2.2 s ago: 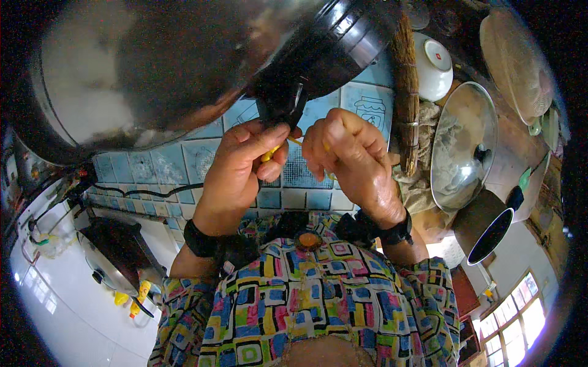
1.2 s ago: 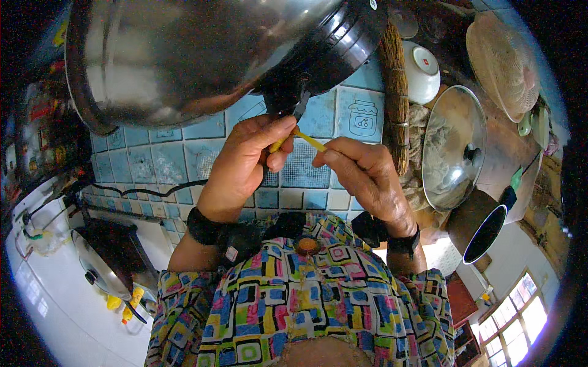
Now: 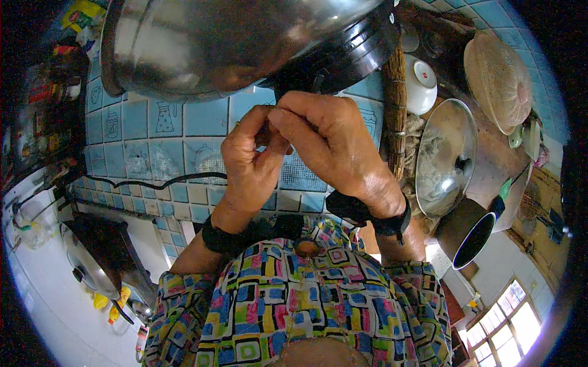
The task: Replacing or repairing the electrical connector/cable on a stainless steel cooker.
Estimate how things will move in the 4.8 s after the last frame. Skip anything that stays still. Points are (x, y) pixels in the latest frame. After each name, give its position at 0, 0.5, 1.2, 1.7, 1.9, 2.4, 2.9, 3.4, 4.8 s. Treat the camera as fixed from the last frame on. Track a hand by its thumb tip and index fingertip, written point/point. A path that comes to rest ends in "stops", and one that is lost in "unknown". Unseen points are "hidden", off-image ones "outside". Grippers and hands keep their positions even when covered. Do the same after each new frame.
black power cable with connector plug: (207, 175) (297, 113) (294, 112) (294, 112) (297, 114) (300, 115) (300, 111) (299, 112) (290, 110)
left hand: (288, 131)/(283, 121) (273, 120)/(276, 122) (270, 115)/(282, 126) (266, 115)/(279, 126) (271, 117)/(285, 128) (277, 118)/(298, 129) (275, 117)/(290, 126) (276, 117)/(290, 125) (258, 112)/(274, 118)
right hand: (282, 119)/(289, 128) (333, 119)/(317, 123) (287, 125)/(278, 125) (308, 132)/(309, 130) (305, 137)/(306, 137) (300, 127)/(298, 128) (300, 125)/(300, 128) (302, 125)/(303, 129) (357, 156)/(363, 148)

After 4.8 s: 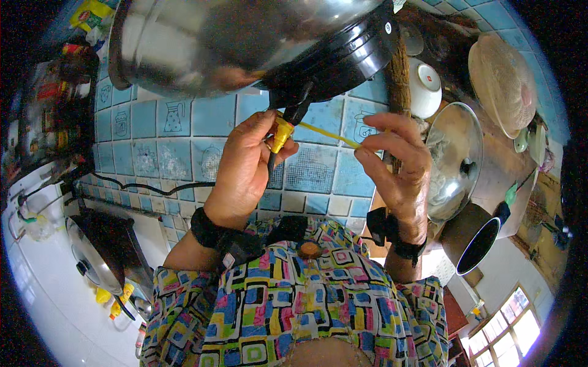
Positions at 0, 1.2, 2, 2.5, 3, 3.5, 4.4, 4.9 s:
yellow plastic strip: (286, 131) (283, 133) (281, 133) (285, 131) (285, 135) (283, 139) (276, 119) (278, 130)
left hand: (265, 113)/(280, 119) (268, 113)/(282, 119) (265, 114)/(282, 117) (267, 114)/(283, 113) (269, 112)/(281, 114) (267, 114)/(276, 119) (276, 122)/(280, 121) (273, 116)/(277, 118)
right hand: (360, 157)/(366, 150) (316, 159)/(317, 121) (299, 138)/(299, 128) (300, 130)/(305, 127) (296, 126)/(304, 118) (291, 124)/(302, 120) (289, 126)/(300, 118) (291, 125)/(305, 124)

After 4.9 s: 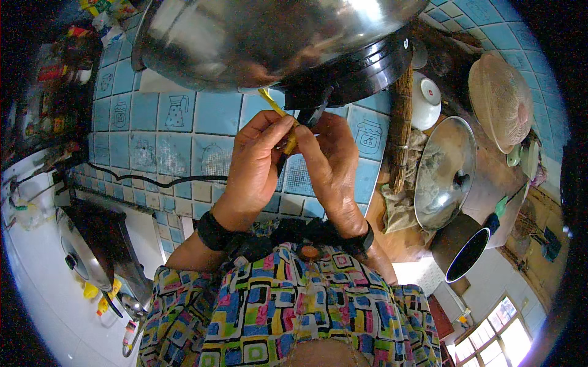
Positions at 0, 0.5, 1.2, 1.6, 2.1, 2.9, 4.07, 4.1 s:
left hand: (284, 119)/(289, 122) (272, 113)/(281, 116) (289, 132)/(295, 133) (283, 129)/(289, 121) (281, 122)/(289, 116) (281, 109)/(301, 111) (304, 120)/(310, 119) (304, 121)/(309, 121)
right hand: (302, 129)/(314, 129) (298, 132)/(305, 141) (297, 132)/(305, 140) (294, 132)/(301, 132) (293, 132)/(303, 131) (296, 129)/(304, 128) stops

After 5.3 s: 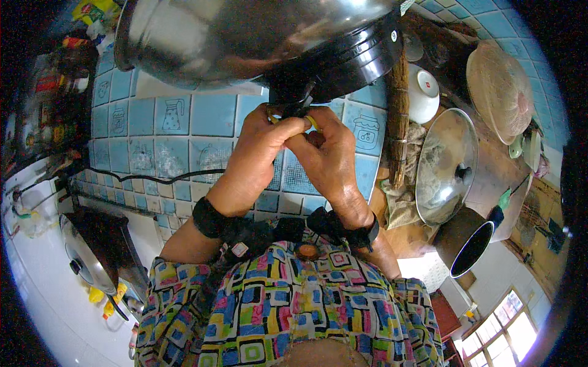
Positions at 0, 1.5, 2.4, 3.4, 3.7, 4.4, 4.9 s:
yellow plastic strip: (311, 121) (306, 113) (316, 90) (294, 115) (277, 125) stops
left hand: (305, 124)/(304, 119) (302, 117)/(287, 105) (296, 108)/(291, 105) (281, 115)/(285, 116) (269, 120)/(274, 120) (272, 117)/(265, 110) (258, 115)/(257, 105)

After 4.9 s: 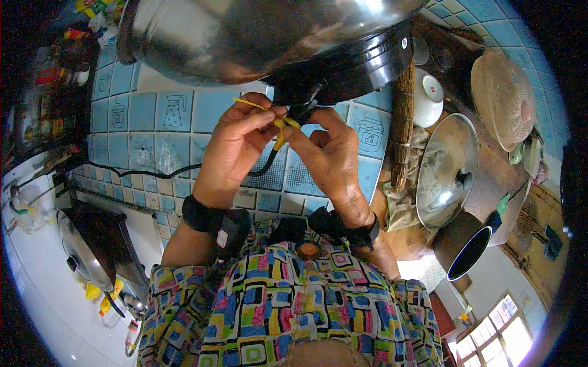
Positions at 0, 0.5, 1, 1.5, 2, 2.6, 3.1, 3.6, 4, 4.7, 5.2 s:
yellow plastic strip: (282, 127) (281, 129) (282, 128) (284, 131) (283, 131) (281, 135) (281, 135) (285, 134) (290, 126) stops
left hand: (265, 113)/(265, 103) (265, 116)/(266, 100) (267, 120)/(266, 105) (264, 121)/(265, 110) (269, 115)/(270, 107) (251, 108)/(252, 109) (268, 113)/(269, 115) (241, 109)/(249, 110) (294, 138)/(288, 131) (300, 132)/(288, 130) (301, 131)/(291, 130)
right hand: (286, 131)/(299, 125) (286, 134)/(300, 126) (287, 133)/(298, 124) (290, 132)/(304, 121) (292, 133)/(303, 115) (290, 133)/(305, 114) (291, 131)/(305, 115) (295, 131)/(307, 115) (299, 128)/(312, 112) (306, 127)/(312, 115) (302, 131)/(299, 121)

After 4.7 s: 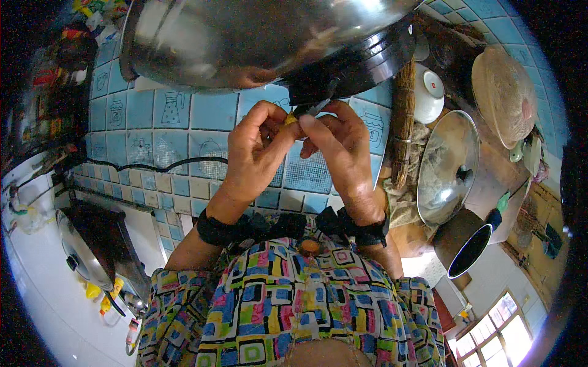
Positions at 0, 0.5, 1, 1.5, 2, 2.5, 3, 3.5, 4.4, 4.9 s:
black power cable with connector plug: (311, 109) (311, 112) (310, 111) (307, 114) (303, 111) (310, 112) (315, 114) (306, 151) (277, 146) (272, 153)
yellow plastic strip: (290, 119) (294, 119) (292, 122) (290, 126) (292, 127) (293, 123) (294, 128) (283, 158) (279, 163) (275, 174)
left hand: (301, 128)/(288, 126) (302, 126)/(291, 125) (299, 129)/(288, 123) (296, 132)/(289, 130) (292, 130)/(286, 130) (298, 127)/(291, 124) (301, 134)/(292, 128) (291, 168)/(289, 152) (261, 167)/(261, 146) (258, 174)/(261, 158)
right hand: (307, 122)/(313, 110) (302, 126)/(299, 117) (309, 129)/(305, 123) (297, 136)/(294, 134) (304, 134)/(303, 127) (301, 129)/(301, 128) (305, 130)/(305, 129) (299, 161)/(294, 155) (427, 111)/(459, 73) (371, 87)/outside

